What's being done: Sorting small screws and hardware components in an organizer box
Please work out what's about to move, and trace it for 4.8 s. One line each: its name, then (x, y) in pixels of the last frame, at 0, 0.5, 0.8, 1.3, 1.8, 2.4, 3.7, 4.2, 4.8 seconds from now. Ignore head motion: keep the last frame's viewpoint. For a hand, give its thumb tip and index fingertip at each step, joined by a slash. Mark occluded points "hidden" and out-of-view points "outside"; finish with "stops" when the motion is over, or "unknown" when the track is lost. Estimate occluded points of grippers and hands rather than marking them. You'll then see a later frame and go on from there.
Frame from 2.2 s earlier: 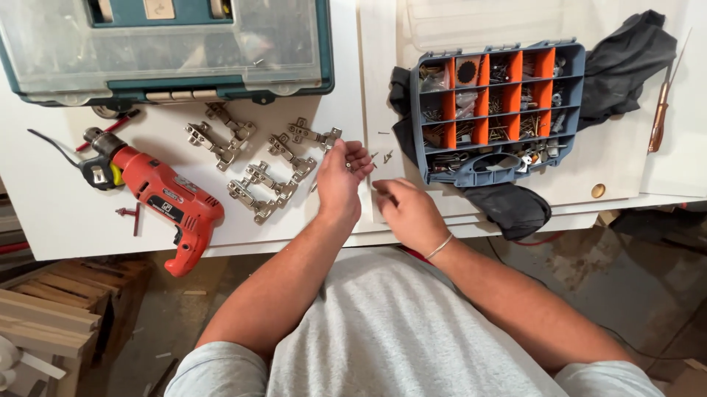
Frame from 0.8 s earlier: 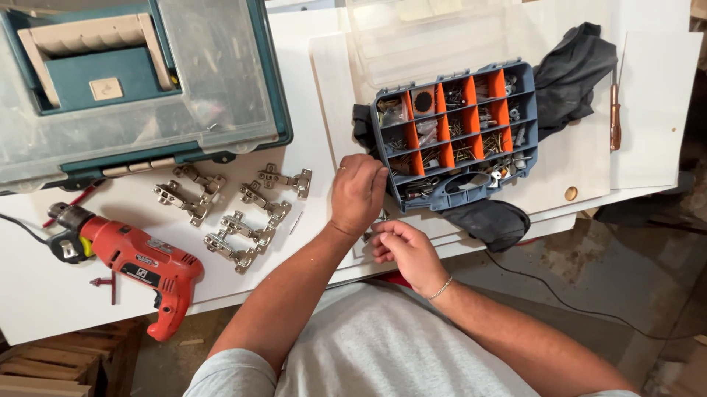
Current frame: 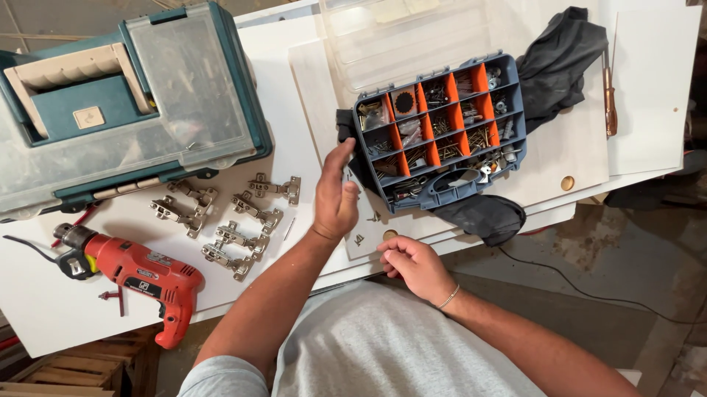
left hand: (347, 184)/(354, 144) (336, 187)/(341, 129) (356, 215)/(353, 137) (367, 228)/(351, 146) (360, 222)/(349, 174) (334, 241)/(329, 224) (187, 146)/(186, 151) (195, 147)/(183, 130) (334, 196)/(327, 194)
right hand: (388, 254)/(380, 251) (391, 248)/(382, 244) (388, 243)/(379, 238) (395, 172)/(376, 150) (383, 157)/(383, 153) (391, 153)/(388, 149) (386, 159)/(382, 155) (395, 152)/(385, 155) (393, 136)/(385, 129)

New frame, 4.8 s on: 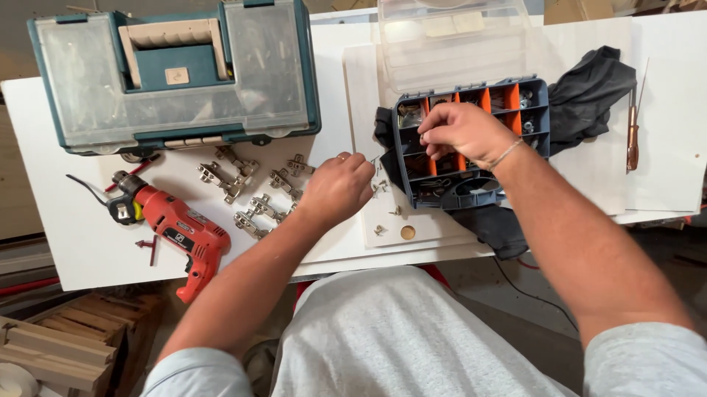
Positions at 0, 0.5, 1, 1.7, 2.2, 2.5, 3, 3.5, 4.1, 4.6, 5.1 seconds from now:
second bunch of small screws: (424, 140) (410, 211) (352, 230) hidden hidden hidden hidden hidden hidden hidden hidden
small metal screw: hidden hidden hidden hidden (370, 215) (369, 211) (360, 223) (369, 231) hidden hidden hidden
left hand: (367, 184)/(361, 181) (389, 195)/(391, 195) (347, 208)/(363, 219) (346, 207)/(356, 218) (349, 208)/(355, 216) (342, 207)/(353, 214) (355, 216)/(363, 219) (370, 223)/(370, 234) (359, 221)/(364, 229) stops
right hand: (429, 137)/(422, 131) (418, 217)/(412, 208) (372, 241)/(363, 219) (385, 226)/(384, 212) (381, 219)/(385, 216) (373, 213)/(377, 214) (366, 220)/(370, 222) (369, 231)/(371, 233) (387, 241)/(383, 232) (384, 229)/(385, 227) (390, 227)/(389, 224)

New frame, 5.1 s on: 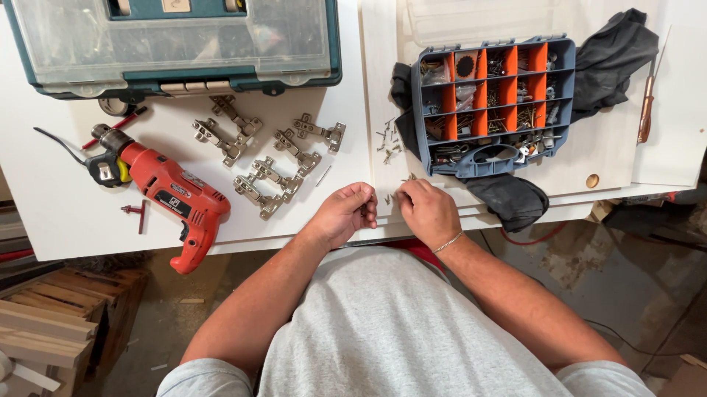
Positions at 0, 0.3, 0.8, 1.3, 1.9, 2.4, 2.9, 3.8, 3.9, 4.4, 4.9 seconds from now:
second bunch of small screws: hidden hidden (369, 211) (369, 211) hidden hidden hidden hidden hidden (351, 190) (357, 195)
small metal screw: hidden hidden hidden hidden (397, 206) (394, 206) (397, 197) (390, 131) (385, 133) hidden hidden
left hand: (371, 187)/(374, 197) (371, 187)/(375, 197) (375, 189)/(380, 201) (374, 185)/(380, 198) (397, 193)/(400, 208) (395, 199)/(397, 209) (398, 197)/(396, 204) (388, 135)/(387, 138) (373, 133)/(380, 143) (344, 163)/(366, 168) (336, 162)/(371, 166)
right hand: (402, 196)/(402, 192) (407, 200)/(403, 197) (413, 203)/(413, 204) (406, 200)/(410, 199) (407, 203)/(405, 205) (398, 206)/(401, 207) (403, 205)/(400, 206) (406, 195)/(405, 191) (406, 195)/(403, 192) (404, 195)/(400, 187) (404, 203)/(394, 195)

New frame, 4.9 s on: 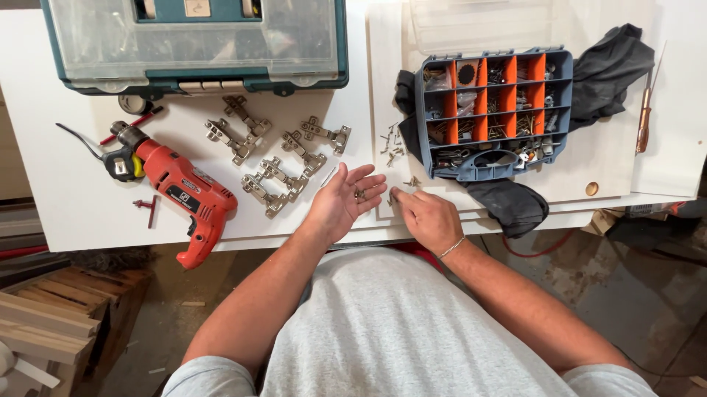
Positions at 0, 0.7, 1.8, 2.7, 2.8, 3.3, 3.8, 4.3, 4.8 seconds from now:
second bunch of small screws: (359, 195) (380, 198) (379, 200) (379, 211) (379, 212) (379, 218) (361, 210) (365, 214) hidden
small metal screw: hidden hidden hidden (403, 207) (401, 206) hidden hidden hidden (382, 197)
left hand: (340, 162)/(373, 167) (346, 159)/(398, 164) (325, 159)/(398, 165) (396, 201)/(403, 204) (398, 204)/(401, 208) (384, 198)/(388, 207) (364, 195)/(368, 202) (369, 197)/(374, 204) (377, 199)/(378, 200)
right hand: (405, 204)/(396, 196) (384, 201)/(385, 192) (392, 205)/(385, 201) (403, 203)/(407, 202) (399, 204)/(404, 204) (419, 188)/(419, 187) (396, 203)/(400, 197) (386, 193)/(393, 194) (396, 192)/(401, 193)

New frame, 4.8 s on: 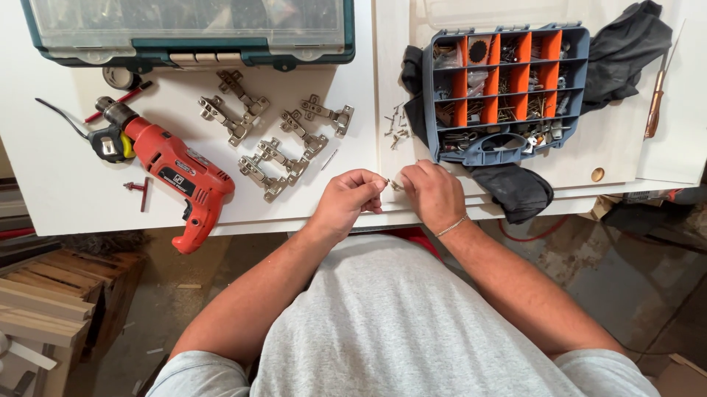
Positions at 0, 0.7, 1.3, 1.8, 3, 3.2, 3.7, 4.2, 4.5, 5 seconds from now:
small metal screw: (387, 182) (383, 179) (396, 189) (396, 187) (394, 188) (393, 189) (397, 176) (400, 125) (389, 135) (389, 135)
left hand: (382, 184)/(382, 186) (377, 180)/(381, 184) (395, 198)/(395, 200) (397, 202)/(397, 206) (396, 202)/(396, 205) (395, 199)/(394, 199) (396, 174)/(397, 175) (401, 129)/(402, 123) (374, 135)/(375, 135) (353, 153)/(373, 161)
right hand: (401, 177)/(405, 178) (412, 186)/(419, 189) (406, 191)/(404, 197) (402, 197)/(402, 205) (395, 195)/(397, 208) (398, 192)/(400, 202) (405, 184)/(407, 188) (399, 180)/(404, 181) (408, 179)/(410, 176) (411, 187)/(409, 184)

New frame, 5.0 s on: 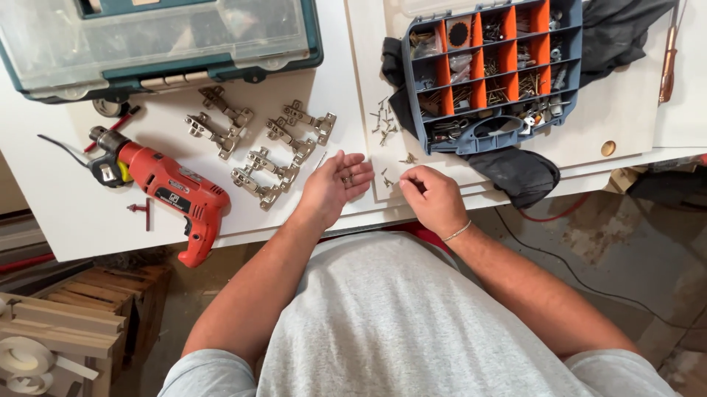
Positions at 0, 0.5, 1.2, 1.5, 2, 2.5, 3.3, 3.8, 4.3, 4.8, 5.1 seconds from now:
second bunch of small screws: (347, 179) (355, 181) (365, 181) (367, 180) (366, 183) (368, 182) (371, 182) (375, 183) (354, 183) (386, 118) (401, 102)
left hand: (340, 153)/(362, 159) (289, 150)/(367, 149) (290, 151)/(377, 140) (292, 154)/(378, 144) (293, 153)/(380, 146) (293, 151)/(381, 145) (297, 150)/(384, 146) (302, 151)/(388, 147) (347, 150)/(367, 162) (368, 101)/(391, 83) (401, 114)/(400, 69)
right hand: (404, 181)/(401, 178) (381, 185)/(374, 176) (368, 219)/(357, 204) (379, 201)/(365, 188) (403, 181)/(392, 165) (405, 176)/(397, 163) (397, 180)/(393, 169) (382, 190)/(369, 186) (394, 193)/(384, 189) (415, 187)/(408, 183) (434, 179)/(424, 175)

